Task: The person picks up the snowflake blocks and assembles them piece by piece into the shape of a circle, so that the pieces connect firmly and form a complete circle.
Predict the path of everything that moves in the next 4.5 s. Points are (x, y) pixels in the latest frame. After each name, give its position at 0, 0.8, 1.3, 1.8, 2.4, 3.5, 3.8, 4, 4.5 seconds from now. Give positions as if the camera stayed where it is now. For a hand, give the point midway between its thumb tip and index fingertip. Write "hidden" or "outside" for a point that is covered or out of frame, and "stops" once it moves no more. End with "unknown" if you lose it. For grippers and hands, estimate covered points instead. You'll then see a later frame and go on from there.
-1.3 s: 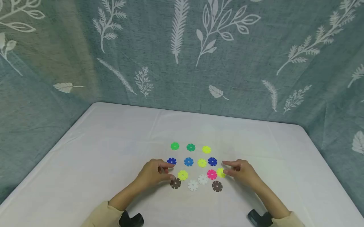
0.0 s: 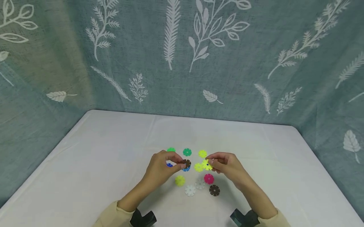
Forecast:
brown snowflake block: (187, 164) (192, 169) (191, 176) (187, 184) (181, 183) (183, 180) (183, 181) (184, 182) (183, 185)
yellow snowflake block: (208, 165) (198, 170) (199, 173) (192, 178) (187, 176) (187, 173) (188, 173) (189, 173) (188, 177)
brown snowflake block: (214, 190) (214, 190) (214, 190) (214, 190) (214, 190) (204, 169) (196, 170) (196, 170) (194, 173)
left hand: (178, 164) (183, 169) (183, 172) (182, 175) (178, 175) (177, 173) (178, 172) (178, 174) (179, 176)
right hand: (200, 160) (191, 165) (191, 167) (185, 170) (210, 182) (200, 169) (192, 169) (191, 169) (188, 171)

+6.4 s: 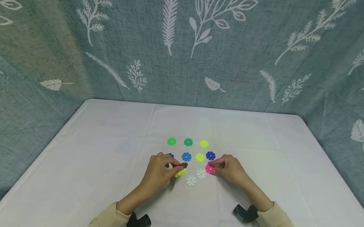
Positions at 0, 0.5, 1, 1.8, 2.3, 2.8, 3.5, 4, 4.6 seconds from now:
brown snowflake block: (173, 181) (173, 182) (176, 184) (182, 189) (186, 192) (186, 195) (181, 193) (182, 194) (185, 196)
yellow snowflake block: (179, 172) (179, 173) (181, 175) (183, 180) (184, 182) (183, 184) (178, 183) (179, 184) (182, 186)
brown snowflake block: (183, 165) (184, 166) (188, 169) (188, 170) (189, 174) (187, 176) (181, 175) (182, 176) (184, 178)
pink snowflake block: (210, 169) (210, 167) (198, 167) (195, 169) (194, 167) (192, 169) (186, 166) (186, 168) (188, 169)
white snowflake block: (201, 174) (201, 174) (201, 174) (201, 174) (201, 174) (201, 174) (201, 174) (203, 174) (203, 164)
right hand: (203, 167) (202, 163) (191, 162) (188, 163) (185, 161) (185, 159) (193, 171) (196, 171) (192, 164)

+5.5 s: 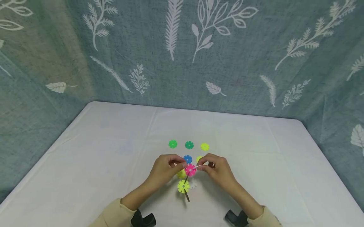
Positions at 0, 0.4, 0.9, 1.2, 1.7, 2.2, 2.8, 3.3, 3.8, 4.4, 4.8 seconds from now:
brown snowflake block: (187, 196) (185, 198) (176, 196) (175, 195) (175, 194) (177, 194) (176, 196) (184, 201) (186, 208) (178, 210) (181, 208)
yellow snowflake block: (184, 186) (181, 189) (175, 186) (173, 186) (172, 184) (173, 185) (174, 187) (179, 192) (179, 201) (170, 204) (173, 203)
brown snowflake block: (187, 179) (184, 181) (178, 179) (175, 179) (175, 178) (176, 177) (177, 180) (179, 185) (180, 192) (169, 195) (172, 194)
pink snowflake block: (191, 170) (188, 173) (183, 172) (180, 171) (180, 170) (180, 171) (182, 173) (183, 176) (180, 181) (168, 185) (170, 184)
white snowflake block: (198, 166) (194, 167) (190, 168) (187, 166) (187, 163) (187, 164) (189, 167) (190, 168) (187, 175) (173, 176) (175, 176)
dark blue snowflake block: (211, 157) (211, 157) (211, 157) (211, 157) (212, 158) (206, 162) (198, 165) (196, 165) (192, 169) (178, 169) (179, 169)
left hand: (180, 164) (184, 167) (183, 169) (179, 167) (178, 166) (178, 166) (181, 168) (182, 170) (181, 166) (169, 168) (170, 167)
right hand: (190, 165) (187, 167) (188, 165) (203, 154) (205, 157) (199, 158) (190, 161) (188, 162) (185, 164) (186, 169) (184, 180)

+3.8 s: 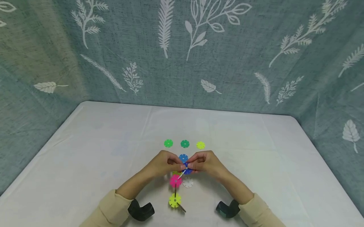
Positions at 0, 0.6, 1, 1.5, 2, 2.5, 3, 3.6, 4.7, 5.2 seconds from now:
brown snowflake block: (181, 208) (173, 210) (177, 208) (183, 209) (187, 210) (188, 207) (185, 207) (183, 204) (185, 204) (181, 208)
yellow snowflake block: (175, 201) (165, 204) (169, 203) (174, 204) (178, 206) (180, 202) (176, 203) (174, 202) (177, 202) (173, 204)
brown snowflake block: (175, 192) (164, 195) (167, 194) (172, 195) (176, 197) (177, 194) (174, 194) (170, 193) (173, 194) (170, 195)
pink snowflake block: (176, 181) (163, 185) (165, 184) (170, 185) (173, 186) (174, 184) (172, 185) (167, 185) stops
white snowflake block: (182, 174) (168, 176) (170, 175) (175, 176) (176, 177) (177, 176) (175, 177) (170, 176) (172, 177) (172, 178)
dark blue snowflake block: (187, 169) (173, 169) (174, 168) (178, 169) (180, 169) (181, 168) (178, 171) (172, 169) (175, 170) (175, 171)
white snowflake block: (188, 182) (188, 182) (188, 183) (190, 166) (187, 165) (188, 164) (184, 164) (178, 162) (181, 163) (182, 165)
yellow snowflake block: (196, 159) (196, 159) (196, 159) (196, 159) (196, 159) (196, 159) (196, 159) (196, 159) (190, 159) (189, 163)
left hand: (176, 165) (164, 168) (165, 166) (168, 167) (171, 168) (173, 164) (177, 165) (170, 164) (173, 165) (174, 167)
right hand: (181, 163) (182, 169) (179, 180) (184, 165) (182, 165) (181, 163) (179, 162) (190, 155) (185, 154) (182, 159)

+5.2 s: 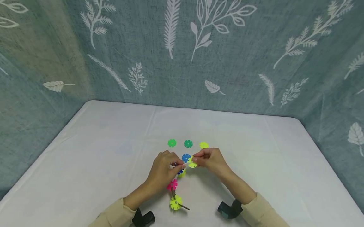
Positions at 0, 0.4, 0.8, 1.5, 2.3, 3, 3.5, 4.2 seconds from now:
brown snowflake block: (184, 207) (200, 207) (200, 209) (198, 210) (198, 208) (202, 209) (201, 207) (192, 205)
yellow snowflake block: (176, 202) (191, 206) (191, 210) (189, 211) (189, 210) (192, 212) (193, 210) (184, 209)
brown snowflake block: (173, 194) (185, 200) (184, 204) (183, 206) (182, 204) (185, 206) (185, 206) (176, 205)
pink snowflake block: (172, 185) (180, 192) (178, 198) (176, 200) (175, 198) (178, 200) (178, 201) (168, 201)
white snowflake block: (176, 177) (180, 183) (178, 188) (175, 190) (175, 188) (176, 190) (175, 192) (164, 192)
dark blue snowflake block: (179, 170) (181, 175) (178, 179) (174, 181) (174, 179) (175, 181) (172, 183) (162, 184)
white snowflake block: (185, 164) (186, 167) (183, 173) (179, 174) (178, 173) (179, 174) (176, 176) (165, 176)
yellow snowflake block: (192, 162) (192, 163) (188, 166) (185, 168) (184, 166) (185, 166) (181, 168) (170, 169)
yellow snowflake block: (204, 145) (204, 145) (204, 145) (204, 145) (197, 162) (191, 163) (186, 164) (176, 163)
left hand: (178, 166) (179, 167) (178, 163) (175, 165) (174, 164) (174, 165) (171, 165) (167, 165)
right hand: (186, 158) (185, 158) (182, 160) (197, 142) (191, 160) (185, 162) (181, 163) (175, 160)

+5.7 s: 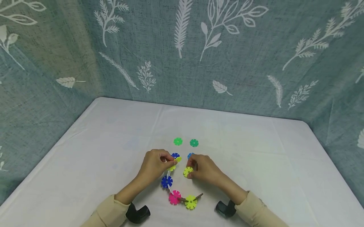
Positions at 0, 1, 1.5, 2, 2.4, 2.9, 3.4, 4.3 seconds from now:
brown snowflake block: (198, 197) (197, 212) (204, 209) (204, 206) (209, 198) (209, 198) (209, 198) (208, 189)
yellow snowflake block: (191, 202) (188, 215) (195, 214) (197, 212) (203, 207) (203, 206) (203, 207) (204, 197)
brown snowflake block: (183, 200) (181, 210) (187, 209) (189, 211) (195, 206) (195, 206) (195, 206) (197, 201)
pink snowflake block: (175, 197) (174, 204) (180, 205) (180, 208) (186, 207) (186, 207) (186, 207) (189, 204)
white snowflake block: (170, 190) (172, 195) (176, 196) (174, 200) (180, 200) stops
dark blue snowflake block: (167, 182) (171, 186) (174, 187) (171, 192) (174, 194) stops
white snowflake block: (168, 174) (175, 179) (177, 179) (173, 182) (174, 185) (174, 184) (174, 185) (172, 187)
yellow snowflake block: (172, 166) (180, 172) (181, 172) (175, 174) (173, 176) (173, 176) (174, 176) (170, 178)
yellow snowflake block: (177, 160) (186, 166) (186, 167) (181, 169) (178, 169) (178, 169) (178, 169) (174, 171)
yellow snowflake block: (188, 172) (193, 166) (193, 164) (187, 164) (183, 162) (183, 162) (183, 163) (178, 163)
light blue snowflake block: (191, 156) (191, 156) (191, 156) (191, 156) (191, 156) (192, 157) (193, 159) (184, 161)
left hand: (169, 162) (179, 167) (180, 167) (176, 161) (172, 161) (172, 161) (172, 162) (167, 163)
right hand: (181, 169) (185, 160) (186, 159) (181, 158) (186, 151) (185, 156) (187, 156) (177, 159)

